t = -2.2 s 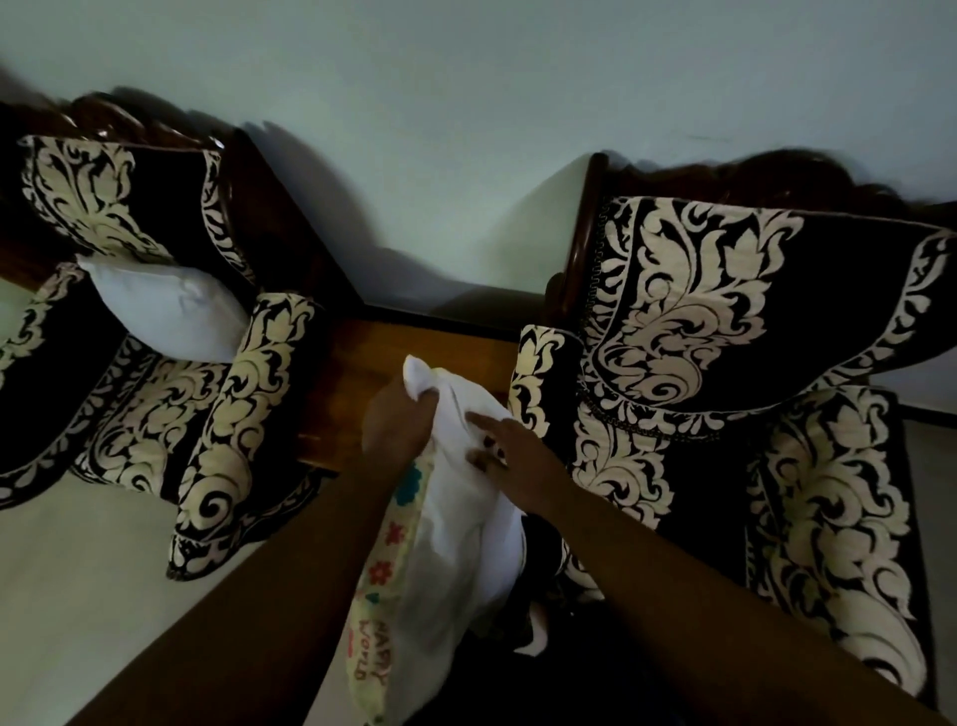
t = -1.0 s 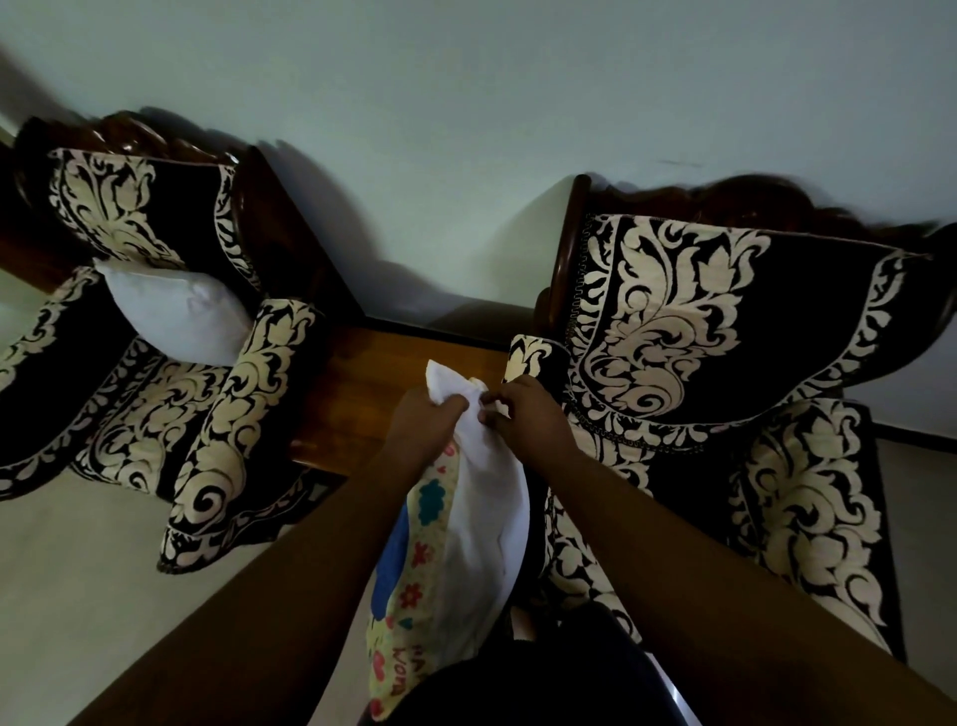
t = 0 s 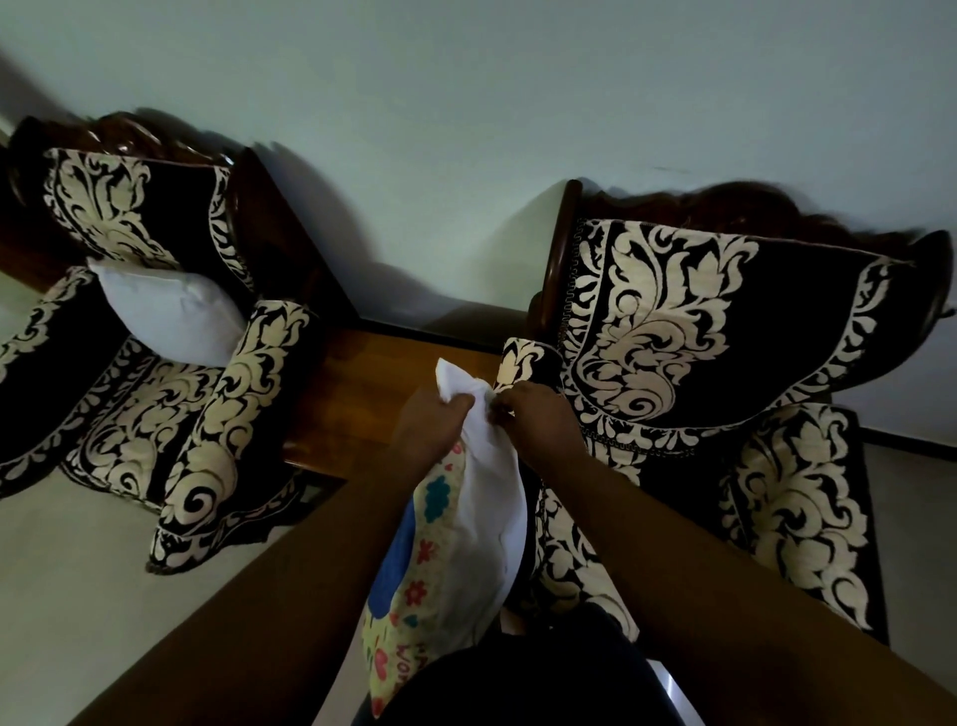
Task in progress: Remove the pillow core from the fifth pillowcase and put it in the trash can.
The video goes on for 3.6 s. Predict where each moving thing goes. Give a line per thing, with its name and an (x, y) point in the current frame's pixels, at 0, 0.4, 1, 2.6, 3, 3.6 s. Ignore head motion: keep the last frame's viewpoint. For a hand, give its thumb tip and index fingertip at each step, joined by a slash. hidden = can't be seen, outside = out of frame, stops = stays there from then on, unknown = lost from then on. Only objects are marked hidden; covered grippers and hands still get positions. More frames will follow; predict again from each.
colorful printed pillowcase with white back: (449, 531) (449, 521) (448, 533) (425, 424) (466, 428) (422, 454)
white pillow core: hidden hidden hidden hidden (481, 398) (441, 432)
left hand: (467, 391)/(452, 391) (498, 356)/(475, 367) (510, 386)/(490, 380) (490, 407)/(483, 427) (456, 303)/(474, 312) (387, 439)/(397, 420)
right hand: (496, 408)/(493, 407) (523, 411)/(524, 412) (525, 400)/(530, 404) (494, 456)/(505, 464) unknown

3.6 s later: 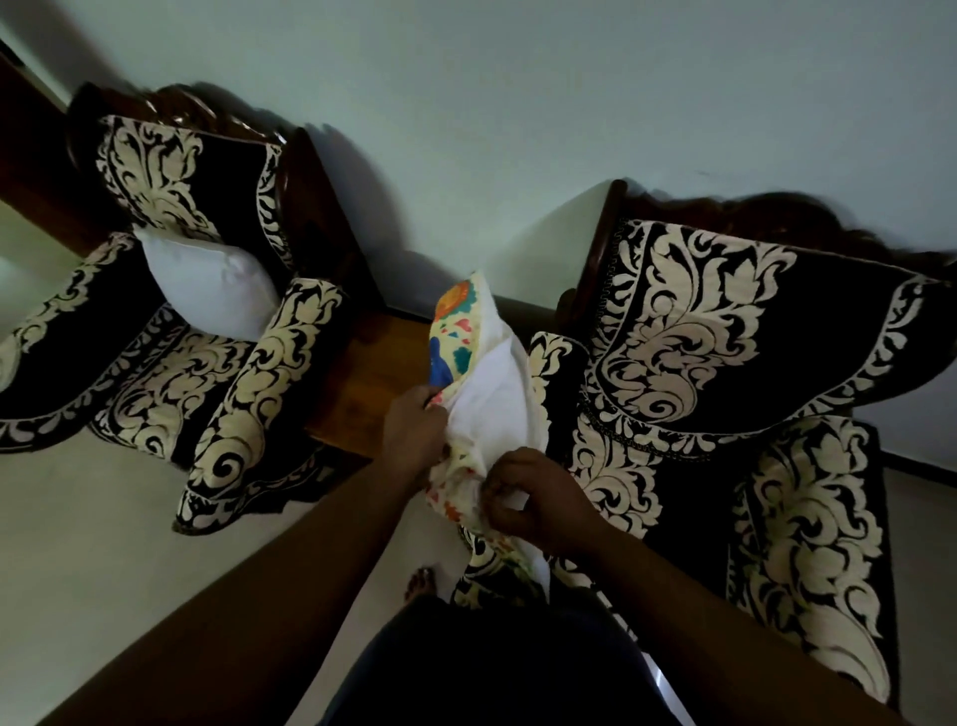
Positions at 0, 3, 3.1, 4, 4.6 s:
colorful printed pillowcase with white back: (471, 427) hidden (497, 459) (445, 399) (557, 362)
white pillow core: (490, 407) (609, 426) (616, 414) (571, 415) (691, 412)
right hand: (486, 505)/(489, 498) (672, 403)/(673, 399) (673, 388)/(679, 367) (631, 415)/(643, 406) (746, 417)/(763, 400)

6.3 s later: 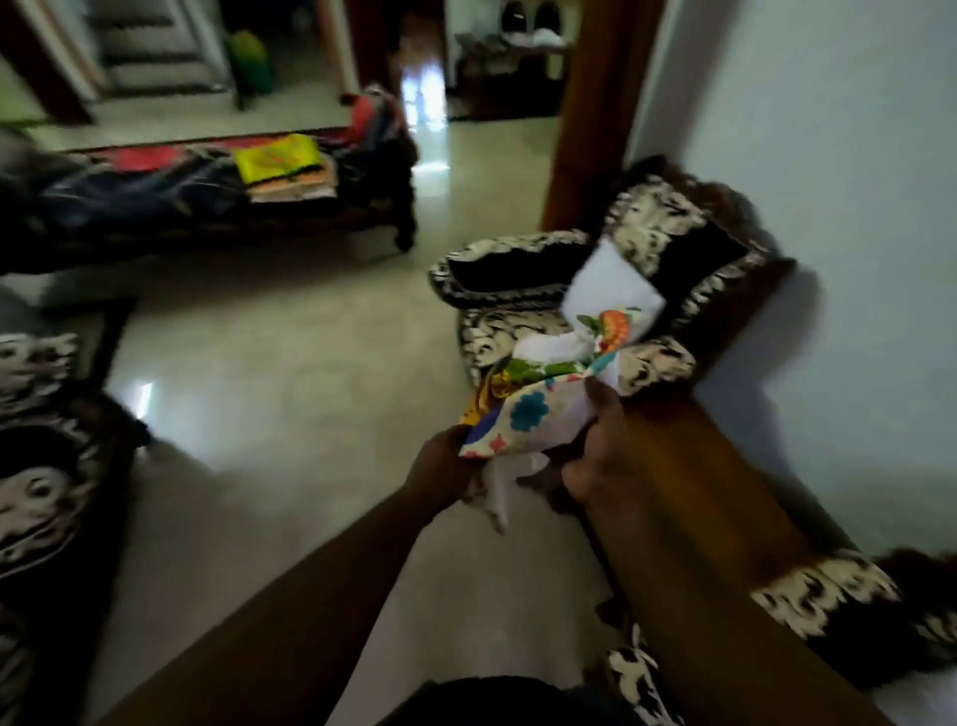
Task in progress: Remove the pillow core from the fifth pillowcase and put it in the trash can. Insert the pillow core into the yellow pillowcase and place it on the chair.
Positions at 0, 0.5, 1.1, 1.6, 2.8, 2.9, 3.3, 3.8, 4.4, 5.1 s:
colorful printed pillowcase with white back: (538, 401) (268, 340) (175, 225) (100, 175) outside outside outside outside hidden hidden
left hand: (498, 458)/(492, 445) (247, 362)/(246, 324) (151, 231)/(139, 241) (97, 169)/(96, 175) outside outside outside outside outside (179, 119)/(179, 125)
right hand: (582, 380)/(556, 386) (320, 329)/(325, 320) (197, 226)/(199, 223) (102, 171)/(118, 169) outside outside outside outside outside/(1, 94) (185, 99)/(200, 110)

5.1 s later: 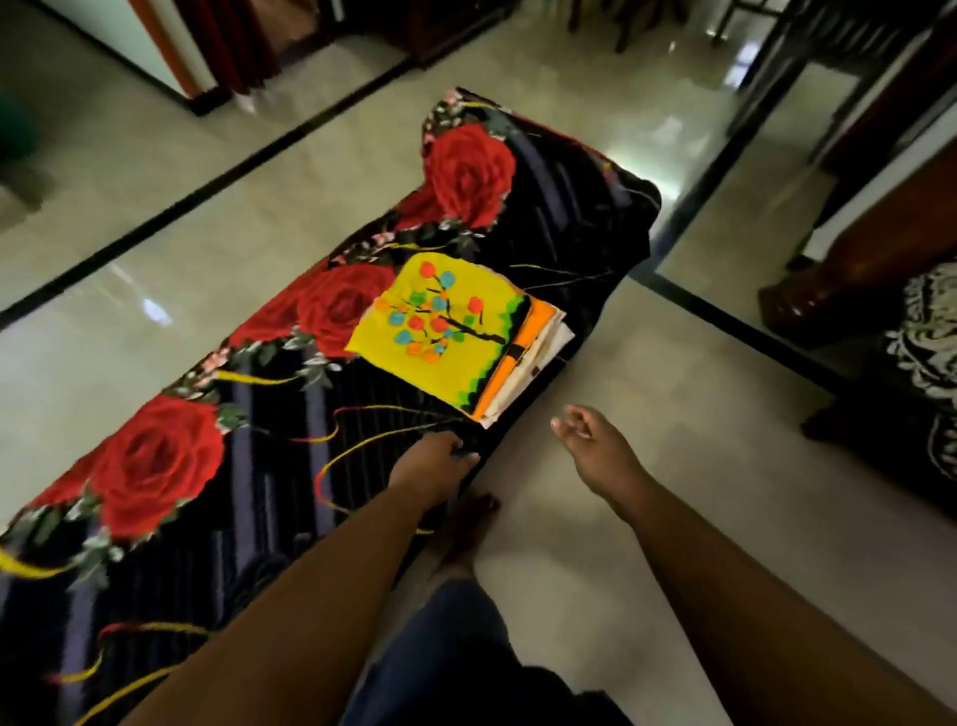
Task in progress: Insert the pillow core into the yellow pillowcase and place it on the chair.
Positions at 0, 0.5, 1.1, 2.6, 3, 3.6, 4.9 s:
yellow pillowcase with tree print: (438, 326) (438, 326) (479, 290) outside outside outside outside
left hand: (479, 454)/(464, 460) (491, 401)/(483, 388) (532, 303)/(531, 292) outside outside outside outside
right hand: (555, 426)/(563, 415) (526, 345)/(531, 346) (556, 323)/(578, 280) outside outside outside outside

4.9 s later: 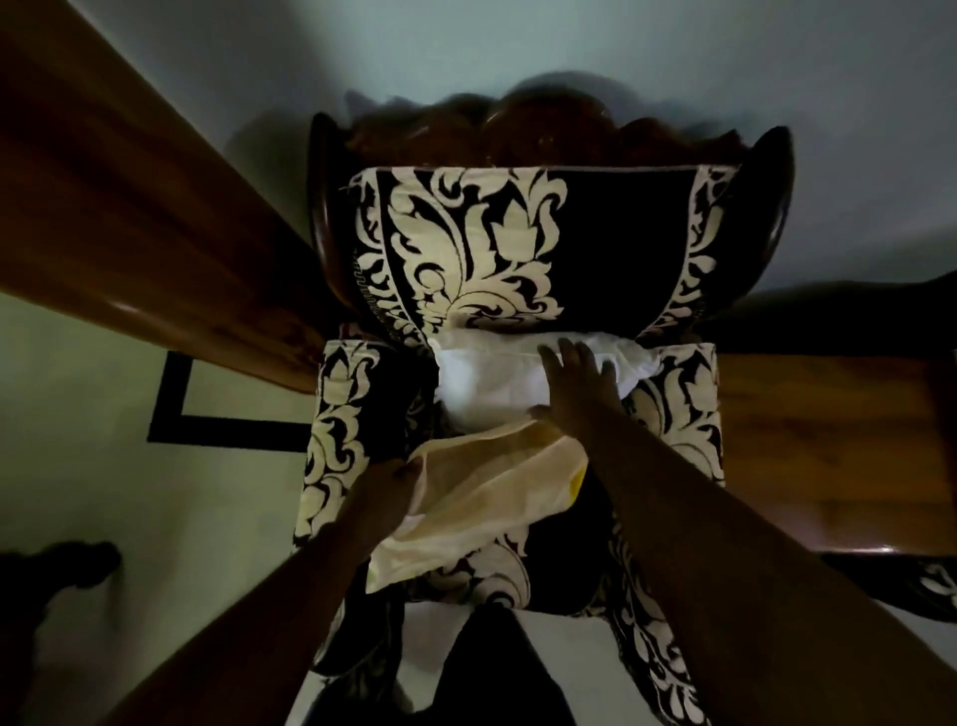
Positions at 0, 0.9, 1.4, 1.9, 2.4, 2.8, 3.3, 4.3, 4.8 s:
yellow pillowcase with tree print: (478, 494) (461, 517) (439, 572) outside outside outside outside outside hidden
white pillow core: (526, 379) (580, 399) (690, 682) outside outside outside outside outside outside
left hand: (413, 461)/(411, 489) (405, 460)/(400, 462) (439, 486)/(432, 466) (729, 718)/(669, 691) outside outside outside outside unknown
right hand: (523, 410)/(545, 343) (605, 447)/(640, 383) outside outside outside outside outside outside outside

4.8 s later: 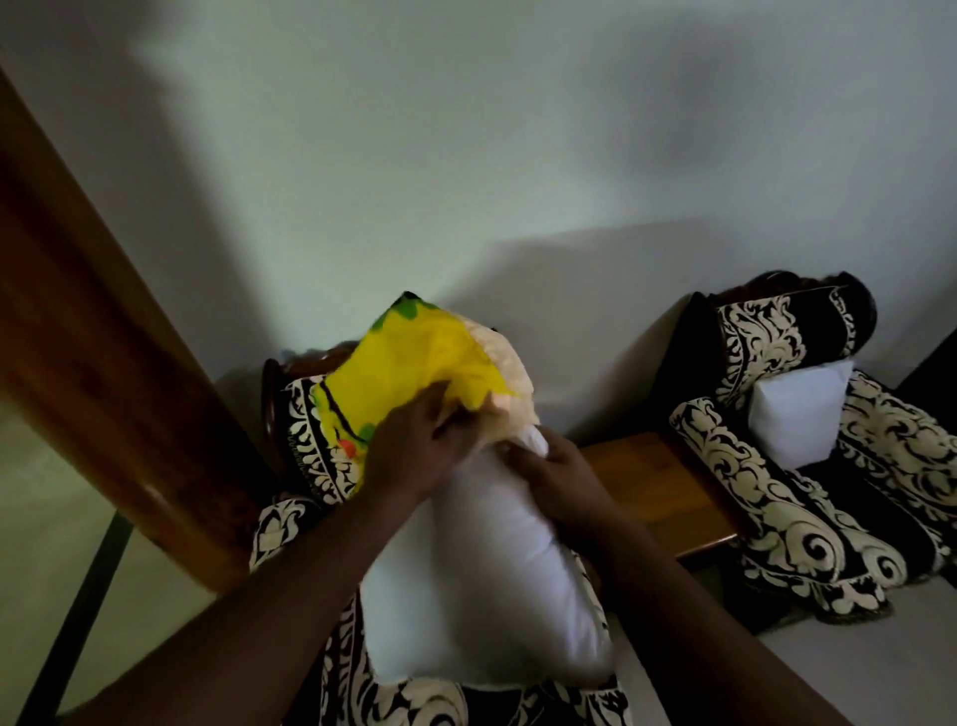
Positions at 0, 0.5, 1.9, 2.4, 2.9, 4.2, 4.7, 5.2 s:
yellow pillowcase with tree print: (426, 374) (479, 363) (447, 393) (437, 472) (393, 375) (351, 387) (395, 414) (388, 409)
white pillow core: (486, 554) (480, 521) (546, 443) (530, 436) (514, 430) (499, 438) (497, 488) (494, 540)
left hand: (480, 411)/(456, 403) (465, 435)/(453, 400) (425, 463)/(420, 476) (521, 485)/(508, 458) (431, 452)/(417, 433) (398, 381)/(408, 397) (472, 412)/(455, 433) (536, 429)/(513, 423)
right hand: (504, 445)/(499, 439) (547, 419)/(543, 411) (563, 444)/(580, 454) unknown

